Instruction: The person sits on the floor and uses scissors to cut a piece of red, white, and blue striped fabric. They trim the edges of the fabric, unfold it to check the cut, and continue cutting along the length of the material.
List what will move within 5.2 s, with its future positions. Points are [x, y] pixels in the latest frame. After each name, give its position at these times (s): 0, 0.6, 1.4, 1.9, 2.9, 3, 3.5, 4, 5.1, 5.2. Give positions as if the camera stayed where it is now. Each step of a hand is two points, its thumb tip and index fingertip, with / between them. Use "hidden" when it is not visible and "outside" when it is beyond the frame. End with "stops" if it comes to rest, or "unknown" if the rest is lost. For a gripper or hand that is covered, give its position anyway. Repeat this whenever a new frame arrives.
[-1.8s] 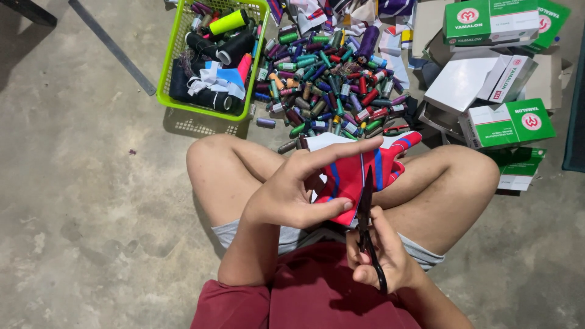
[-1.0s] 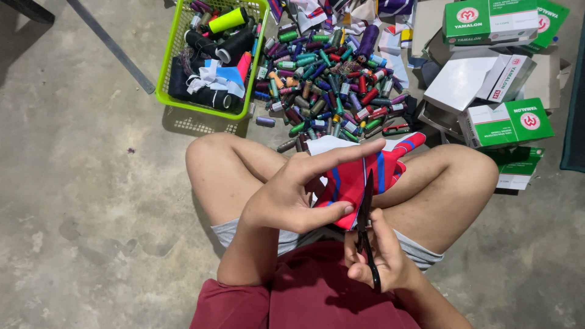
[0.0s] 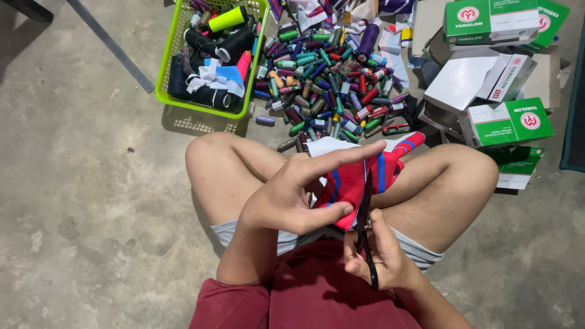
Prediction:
red, white and blue striped fabric strip: [356, 175] [354, 175] [344, 160] [347, 164] [351, 167] [351, 168] [352, 169] [352, 170] stops
left hand: [353, 201]/[379, 144] [346, 201]/[375, 145] [352, 180]/[365, 137] [354, 191]/[374, 139] [358, 199]/[376, 139] [358, 200]/[375, 140] [360, 200]/[376, 136] [360, 201]/[376, 139] [357, 205]/[375, 145] [354, 205]/[377, 145]
right hand: [346, 267]/[351, 232] [342, 262]/[348, 224] [344, 267]/[342, 206] [344, 268]/[344, 210] [341, 266]/[349, 224] [341, 265]/[352, 228] [343, 271]/[351, 228] [341, 266]/[353, 232] stops

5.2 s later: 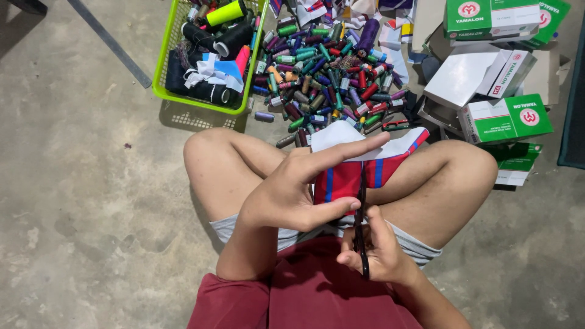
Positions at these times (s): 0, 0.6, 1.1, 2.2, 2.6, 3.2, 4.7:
left hand: [355, 200]/[380, 140] [360, 193]/[382, 138] [357, 195]/[385, 138] [360, 203]/[382, 133] [358, 204]/[380, 134] [357, 206]/[381, 136] [352, 204]/[379, 122]
right hand: [338, 259]/[354, 230] [343, 268]/[348, 216] [344, 265]/[349, 208] [345, 264]/[351, 216] [343, 260]/[348, 213] [344, 264]/[352, 218] [343, 255]/[351, 212]

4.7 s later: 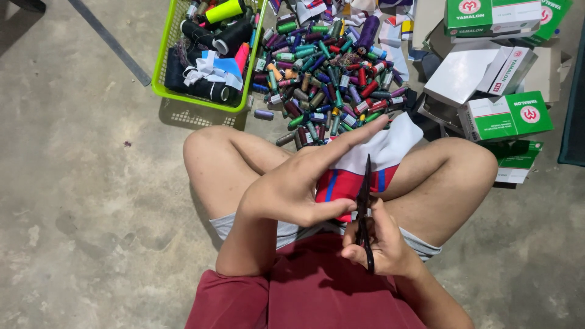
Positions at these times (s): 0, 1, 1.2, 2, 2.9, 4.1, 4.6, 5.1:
black scissors: [364, 212] [377, 152] [364, 119] [400, 50] [391, 75] [433, 179] [372, 196] [367, 186]
red, white and blue striped fabric strip: [360, 168] [336, 146] [329, 163] [347, 125] [349, 147] [343, 126] [353, 122] [359, 138]
left hand: [351, 202]/[378, 119] [329, 148]/[328, 121] [337, 151]/[345, 121] [341, 147]/[345, 136] [349, 145]/[344, 105] [348, 126]/[351, 97] [355, 130]/[357, 88] [369, 152]/[374, 97]
right hand: [343, 253]/[351, 210] [352, 172]/[372, 141] [348, 155]/[354, 116] [366, 81]/[388, 45] [363, 120]/[383, 64] [431, 223]/[422, 153] [370, 238]/[352, 193] [347, 222]/[354, 185]

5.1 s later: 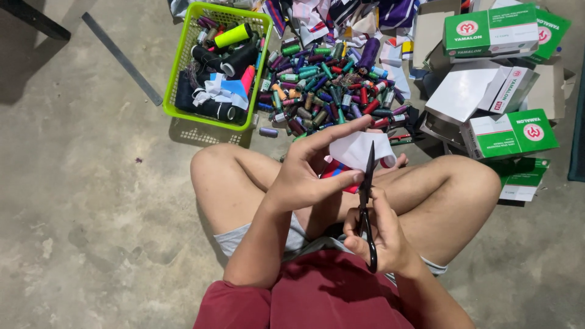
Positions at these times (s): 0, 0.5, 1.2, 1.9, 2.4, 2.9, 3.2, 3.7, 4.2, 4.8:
black scissors: [365, 205] [370, 165] [361, 162] [356, 160] stops
red, white and blue striped fabric strip: [353, 159] [344, 151] [342, 132] [320, 143] [336, 169] [345, 185] [339, 188] [327, 186] [325, 204] [330, 282]
left hand: [363, 173]/[367, 120] [363, 167]/[356, 108] [355, 122]/[362, 94] [312, 86]/[309, 72] [338, 162]/[342, 154] [345, 181]/[348, 181] [344, 187]/[351, 186] [368, 201]/[360, 199] [373, 243]/[363, 218] [327, 250]/[321, 268]
right hand: [344, 241]/[352, 203] [342, 202]/[352, 168] [354, 159]/[357, 152] [327, 193]/[319, 181] [338, 179]/[333, 158] [398, 191]/[408, 174] [384, 260]/[361, 244] [321, 229]/[317, 217] [325, 275]/[319, 245] [333, 272]/[325, 250]

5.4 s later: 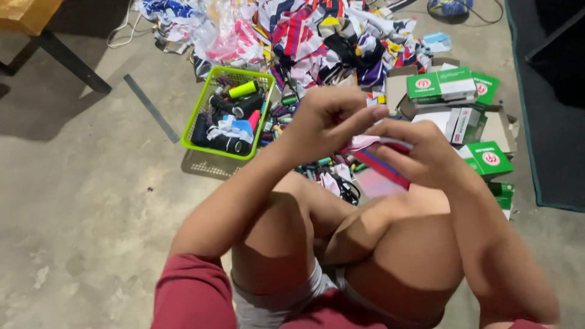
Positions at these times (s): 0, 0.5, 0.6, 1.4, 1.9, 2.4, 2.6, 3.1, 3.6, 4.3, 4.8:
red, white and blue striped fabric strip: [379, 163] [337, 217] [332, 216] [331, 193] [327, 167] [315, 160] [317, 177] [310, 167] [298, 31] stops
left hand: [381, 111]/[352, 130] [324, 193]/[319, 214] [321, 191]/[324, 184] [338, 168]/[337, 159] [315, 171]/[323, 176] [314, 169]/[313, 162] [319, 173]/[316, 160] [279, 147]/[283, 156] [288, 151]/[292, 158] [323, 174]/[316, 179] [317, 172]/[312, 177]
right hand: [373, 149]/[368, 140] [355, 208]/[345, 210] [352, 212]/[346, 218] [349, 176]/[328, 185] [327, 161]/[322, 151] [323, 173]/[333, 149] [325, 183]/[325, 175] [316, 167]/[314, 164] [297, 84]/[298, 73] [337, 188]/[345, 178] [340, 186]/[343, 184]

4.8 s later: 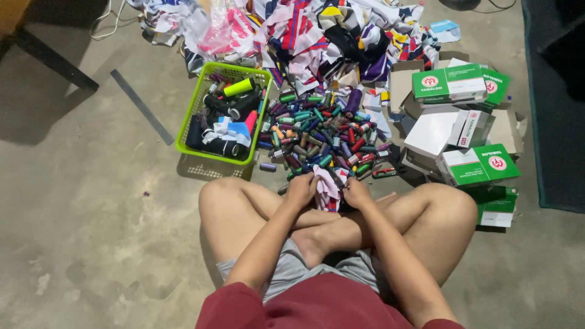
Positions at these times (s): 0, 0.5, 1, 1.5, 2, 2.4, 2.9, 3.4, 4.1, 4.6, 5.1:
wide red, white and blue striped fabric: [326, 190] [314, 181] [328, 148] [325, 178] [343, 161] [323, 155] [339, 139] [352, 143] [333, 215] [331, 162] [319, 153]
left hand: [319, 177]/[314, 181] [290, 158]/[295, 157] [324, 123]/[333, 129] [320, 142]/[329, 144] [355, 171]/[349, 139] [335, 118]/[341, 117] [331, 127]/[329, 81] [341, 196]/[336, 198] [332, 261]/[338, 250] [332, 214]/[331, 206] [329, 171]/[329, 163]
right hand: [343, 188]/[346, 186] [338, 178]/[346, 170] [341, 179]/[348, 167] [338, 169]/[341, 169] [341, 148]/[348, 147] [350, 142]/[364, 108] [366, 100]/[362, 102] [383, 77]/[378, 73] [340, 148]/[334, 147] [332, 91]/[332, 78] [345, 162]/[339, 161]

